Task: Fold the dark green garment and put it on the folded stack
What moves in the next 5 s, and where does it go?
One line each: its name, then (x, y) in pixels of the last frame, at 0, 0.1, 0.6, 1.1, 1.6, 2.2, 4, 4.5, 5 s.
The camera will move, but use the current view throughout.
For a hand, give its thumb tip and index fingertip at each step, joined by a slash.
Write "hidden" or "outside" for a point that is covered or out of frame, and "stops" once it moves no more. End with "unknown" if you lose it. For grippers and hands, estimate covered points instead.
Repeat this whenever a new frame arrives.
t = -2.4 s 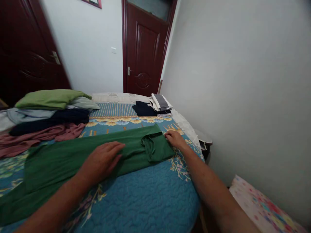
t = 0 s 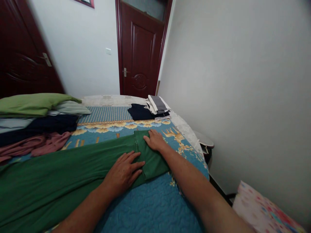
dark green garment: (78, 176) (81, 174) (80, 174) (69, 176) (67, 177) (68, 179) (87, 176) (67, 184) (76, 183)
left hand: (139, 170)/(145, 163) (139, 170)/(145, 164) (138, 170)/(145, 165) (139, 169)/(144, 164) (139, 171)/(144, 165) (136, 173)/(142, 170) unknown
right hand: (144, 137)/(148, 132) (143, 135)/(147, 130) (144, 132)/(148, 126) (150, 137)/(151, 136) (161, 159)/(162, 147) (165, 150)/(164, 149) (151, 137)/(148, 133) (106, 156)/(109, 148) unknown

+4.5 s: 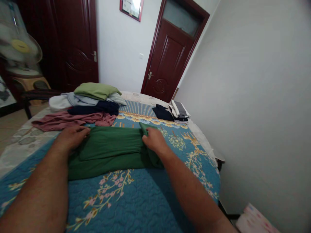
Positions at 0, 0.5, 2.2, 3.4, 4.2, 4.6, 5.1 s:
dark green garment: (117, 149) (122, 150) (119, 149) (164, 149) (151, 147) (151, 146) (153, 148)
left hand: (89, 128)/(87, 132) (103, 128)/(101, 128) (136, 161)/(138, 143) (132, 144)/(134, 138) (131, 142)/(132, 138) (131, 142)/(132, 139) (153, 157)/(151, 145)

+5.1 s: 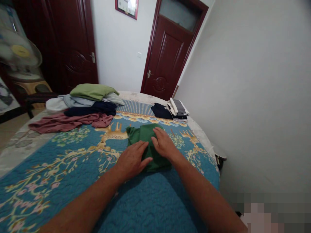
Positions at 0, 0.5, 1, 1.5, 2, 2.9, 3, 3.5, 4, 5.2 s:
left hand: (149, 156)/(147, 144) (147, 163)/(144, 146) (147, 163)/(144, 146) (144, 165)/(142, 148) (141, 166)/(146, 149) (138, 154)/(138, 150) (137, 151)/(137, 149) (142, 142)/(138, 139) (149, 142)/(146, 139) (133, 145)/(134, 136)
right hand: (152, 138)/(153, 130) (148, 131)/(152, 129) (153, 137)/(157, 130) (159, 173)/(163, 154) (160, 147)/(163, 138) (162, 142)/(163, 141) stops

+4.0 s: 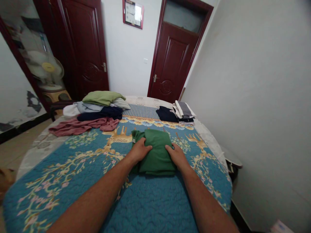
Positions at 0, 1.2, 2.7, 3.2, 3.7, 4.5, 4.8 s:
dark green garment: (155, 152) (148, 152) (147, 154) (147, 154) (145, 152) (148, 151) (148, 148)
left hand: (152, 146)/(150, 143) (136, 149)/(138, 139) (146, 144)/(141, 136) (146, 144)/(141, 135) (141, 137)/(136, 130) (143, 154)/(144, 146) (151, 177)/(157, 157)

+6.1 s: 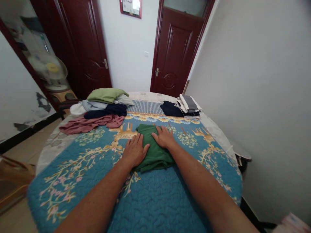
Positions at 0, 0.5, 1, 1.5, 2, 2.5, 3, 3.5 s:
dark green garment: (153, 149) (151, 148) (151, 148) (154, 147) (155, 147) (158, 148) (163, 148) (163, 149)
left hand: (148, 144)/(143, 136) (147, 144)/(143, 135) (146, 144)/(141, 135) (143, 142)/(141, 136) (144, 141)/(140, 132) (141, 132)/(146, 133) (142, 133)/(157, 136) (152, 143)/(153, 138)
right hand: (152, 133)/(157, 127) (151, 140)/(153, 132) (161, 151)/(162, 140) (165, 141)/(164, 143) (167, 143)/(165, 135) (174, 143)/(168, 137) (176, 142)/(171, 139) (180, 141)/(171, 133)

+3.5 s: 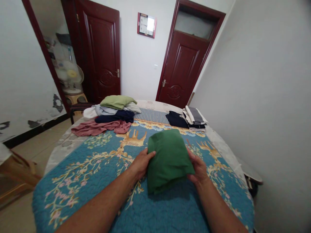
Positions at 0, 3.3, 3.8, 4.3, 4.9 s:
dark green garment: (169, 160) (196, 113) stops
right hand: (188, 153)/(178, 144) (203, 119)/(212, 115) (195, 121)/(195, 113) (195, 122)/(197, 114) (188, 137)/(191, 134)

